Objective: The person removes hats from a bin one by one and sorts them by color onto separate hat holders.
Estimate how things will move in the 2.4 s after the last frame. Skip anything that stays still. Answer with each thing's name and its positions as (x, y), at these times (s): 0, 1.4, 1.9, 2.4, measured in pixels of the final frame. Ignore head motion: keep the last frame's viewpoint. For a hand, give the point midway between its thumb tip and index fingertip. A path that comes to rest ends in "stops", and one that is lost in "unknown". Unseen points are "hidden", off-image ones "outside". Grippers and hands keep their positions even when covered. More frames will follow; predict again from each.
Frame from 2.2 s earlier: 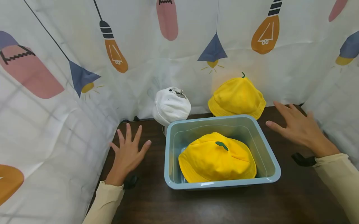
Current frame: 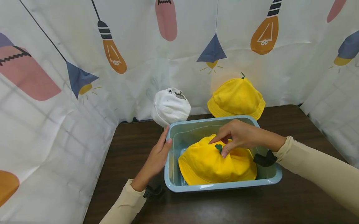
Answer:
yellow hat with green sprout: (218, 161) (216, 154) (217, 144) (222, 123)
right hand: (211, 152) (219, 134) (228, 120) (231, 92)

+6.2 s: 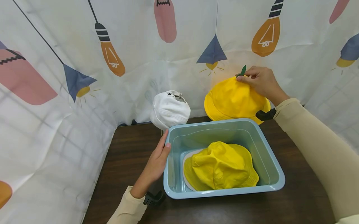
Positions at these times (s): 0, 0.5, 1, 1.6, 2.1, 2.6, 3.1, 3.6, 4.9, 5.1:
left hand: (163, 137) (163, 137) (171, 130) (210, 86) (225, 80) (222, 81) (224, 82) (223, 89) (180, 101) (169, 117)
right hand: (234, 77) (233, 80) (247, 77) (255, 87) (255, 94) (256, 93) (255, 93) (256, 96) (233, 103) (220, 114)

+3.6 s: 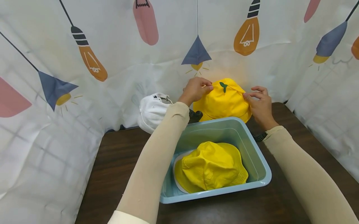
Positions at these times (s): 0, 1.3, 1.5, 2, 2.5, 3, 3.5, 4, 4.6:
plain yellow bucket hat: (211, 166) (211, 166) (211, 166) (211, 166) (211, 166) (210, 168) (210, 168) (206, 164) (206, 155)
left hand: (208, 89) (163, 104) (154, 121) (151, 143) stops
right hand: (240, 95) (217, 103) (204, 114) (186, 143) (192, 161) (197, 165) (197, 161) (199, 147) (202, 131)

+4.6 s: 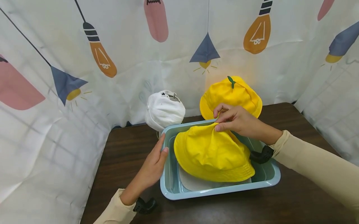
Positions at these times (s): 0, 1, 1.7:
plain yellow bucket hat: (214, 154) (217, 127) (229, 97)
right hand: (211, 129) (224, 96) (248, 61)

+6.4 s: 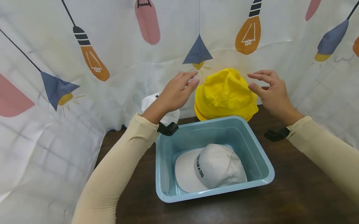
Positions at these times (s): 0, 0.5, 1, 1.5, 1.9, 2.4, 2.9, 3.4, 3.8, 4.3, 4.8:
left hand: (194, 76) (206, 74) (209, 80) (204, 89) (207, 94) (208, 92) (221, 102) (224, 105) (224, 104) (218, 107) (212, 105)
right hand: (245, 79) (245, 86) (245, 92) (246, 97) (244, 100) (244, 96) (238, 75) (228, 73) (229, 74) (231, 75) (230, 72)

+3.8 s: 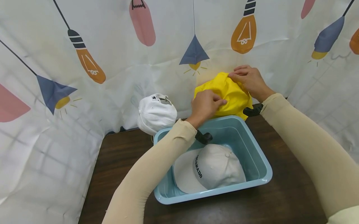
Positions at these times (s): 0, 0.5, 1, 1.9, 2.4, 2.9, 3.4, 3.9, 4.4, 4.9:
plain yellow bucket hat: (225, 95) (224, 96) (213, 99) stops
white Colorado baseball cap: (210, 168) (210, 168) (210, 168) (210, 168) (210, 168) (210, 169) (211, 169) (212, 169) (208, 166) (210, 154)
left hand: (220, 104) (214, 107) (208, 105) (145, 135) (151, 146) stops
right hand: (226, 73) (227, 75) (225, 72) (201, 143) (201, 162) (207, 164) (207, 162) (204, 160) (200, 153) (203, 133)

